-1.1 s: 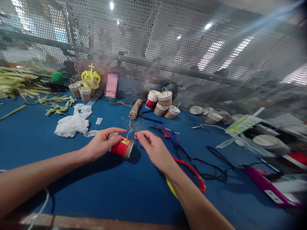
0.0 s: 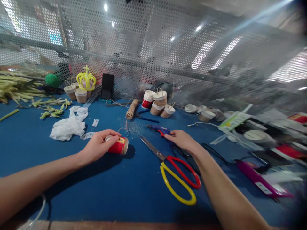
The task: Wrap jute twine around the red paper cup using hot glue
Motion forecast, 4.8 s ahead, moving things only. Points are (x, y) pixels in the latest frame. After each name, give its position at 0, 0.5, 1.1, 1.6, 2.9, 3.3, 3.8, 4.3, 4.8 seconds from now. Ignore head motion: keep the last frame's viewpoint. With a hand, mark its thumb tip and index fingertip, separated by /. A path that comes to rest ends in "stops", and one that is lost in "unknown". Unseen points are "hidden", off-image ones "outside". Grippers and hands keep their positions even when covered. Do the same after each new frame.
blue hot glue gun: (164, 132) (168, 119) (152, 146) (150, 150) (151, 150) (150, 146) (152, 149) (151, 145) (151, 143)
right hand: (164, 135)/(171, 137) (161, 125)/(159, 128) (144, 154)/(147, 158) (142, 156)/(141, 155) (144, 154)/(144, 155) (145, 151)/(145, 155) (146, 153)/(145, 157) (145, 149)/(147, 156) (144, 149)/(154, 159)

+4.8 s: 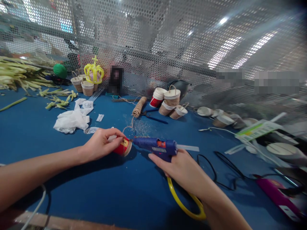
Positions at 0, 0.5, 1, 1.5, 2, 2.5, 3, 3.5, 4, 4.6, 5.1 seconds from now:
red paper cup: (121, 146) (122, 145) (121, 144) (120, 144) (121, 146) (121, 144) (121, 144) (121, 145) (122, 144) (125, 149) (125, 153)
blue hot glue gun: (159, 146) (160, 148) (159, 154) (160, 151) (156, 144) (159, 153) (159, 152) (156, 143) (184, 124) (182, 141) (182, 141)
jute twine strand: (130, 128) (130, 128) (130, 128) (130, 128) (130, 128) (130, 128) (130, 128) (130, 128) (130, 128) (130, 128) (140, 140)
right hand: (151, 152)/(162, 165) (153, 153)/(154, 162) (153, 158)/(150, 161) (153, 156)/(151, 161) (147, 150)/(154, 161) (153, 159)/(149, 159) (151, 157)/(148, 159) (147, 149)/(161, 165) (173, 126)/(174, 134) (145, 127)/(140, 137) (142, 131)/(141, 135)

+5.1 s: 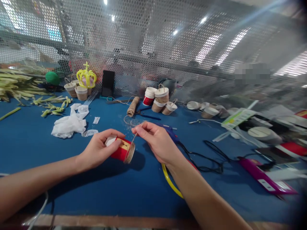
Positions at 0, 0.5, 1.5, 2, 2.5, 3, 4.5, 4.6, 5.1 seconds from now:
red paper cup: (122, 149) (121, 152) (124, 154) (124, 154) (124, 153) (123, 138) (119, 144) stops
blue hot glue gun: (170, 132) (170, 132) (170, 132) (170, 132) (170, 132) (170, 132) (166, 130) (166, 128) (153, 134)
jute twine strand: (134, 136) (134, 139) (134, 140) (133, 138) (130, 135) (130, 126) (126, 128) stops
left hand: (121, 141)/(124, 139) (124, 141)/(124, 143) (121, 148)/(125, 148) (121, 150)/(125, 150) (121, 149)/(125, 149) (120, 146)/(125, 140) (120, 140)/(124, 140) (120, 140)/(124, 140) (120, 135)/(122, 138)
right hand: (135, 128)/(135, 132) (137, 130)/(137, 135) (133, 135)/(133, 140) (131, 138)/(131, 143) (128, 138)/(129, 143) (138, 129)/(136, 141) (168, 135)/(170, 135) (168, 134)/(168, 133) (146, 146)/(145, 146)

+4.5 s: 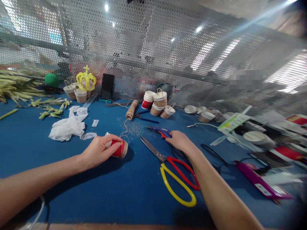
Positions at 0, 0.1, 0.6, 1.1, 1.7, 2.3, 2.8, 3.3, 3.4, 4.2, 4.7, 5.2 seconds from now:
blue hot glue gun: (164, 133) (164, 132) (152, 138) (151, 146) (151, 149) (150, 151) (152, 146) (153, 148) (153, 148) (154, 147) (152, 152) (155, 145)
left hand: (119, 143)/(123, 143) (119, 143)/(123, 144) (118, 138)/(120, 141) (118, 137)/(120, 141) (119, 137)/(121, 140) (118, 138)/(121, 141) (118, 142)/(122, 143) (119, 142)/(123, 143) (119, 143)/(123, 144) (118, 144)/(123, 144) (118, 141)/(121, 143) (117, 151)/(124, 149)
right hand: (166, 138)/(168, 139) (166, 137)/(166, 136) (145, 149)/(144, 150) (144, 153)/(156, 165) (145, 157)/(145, 162) (145, 157)/(143, 158) (147, 152)/(148, 157) (148, 154)/(151, 160) (148, 154)/(156, 163) (146, 155)/(160, 167) (148, 157)/(148, 161) (149, 152)/(158, 160)

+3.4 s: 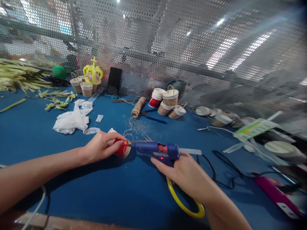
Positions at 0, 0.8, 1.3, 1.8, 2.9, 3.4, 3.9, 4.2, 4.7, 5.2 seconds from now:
blue hot glue gun: (160, 151) (161, 150) (159, 155) (164, 148) (167, 151) (163, 156) (169, 151) (167, 149) (171, 146) (181, 128)
left hand: (122, 141)/(126, 143) (122, 143)/(126, 143) (122, 139)/(125, 141) (120, 150)/(127, 149) (121, 146)/(128, 145) (122, 140)/(127, 142) (121, 148)/(127, 146) (122, 153)/(128, 153) (120, 140)/(126, 139) (119, 139)/(125, 139)
right hand: (154, 157)/(162, 168) (152, 158)/(167, 173) (153, 160)/(153, 164) (155, 155)/(165, 165) (157, 157)/(175, 176) (157, 161)/(155, 165) (156, 157)/(177, 178) (158, 156)/(176, 173) (157, 156)/(167, 165) (171, 126)/(175, 135)

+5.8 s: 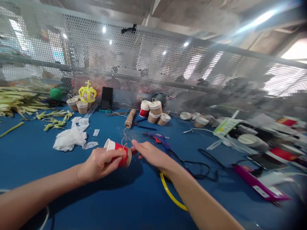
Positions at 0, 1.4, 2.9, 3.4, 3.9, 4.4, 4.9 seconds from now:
red paper cup: (119, 153) (121, 164) (116, 151) stops
jute twine strand: (126, 139) (132, 151) (128, 141) (126, 139) stops
left hand: (119, 158)/(125, 155) (122, 156)/(126, 156) (116, 140)/(118, 139) (120, 144)/(120, 141) (118, 142)/(119, 139) (119, 143)/(120, 141) (119, 146)/(122, 142)
right hand: (132, 139)/(128, 152) (132, 143)/(133, 148) (130, 145)/(129, 150) (126, 154)/(126, 155) (126, 153)/(124, 153) (126, 156)/(124, 155) (126, 154)/(126, 155)

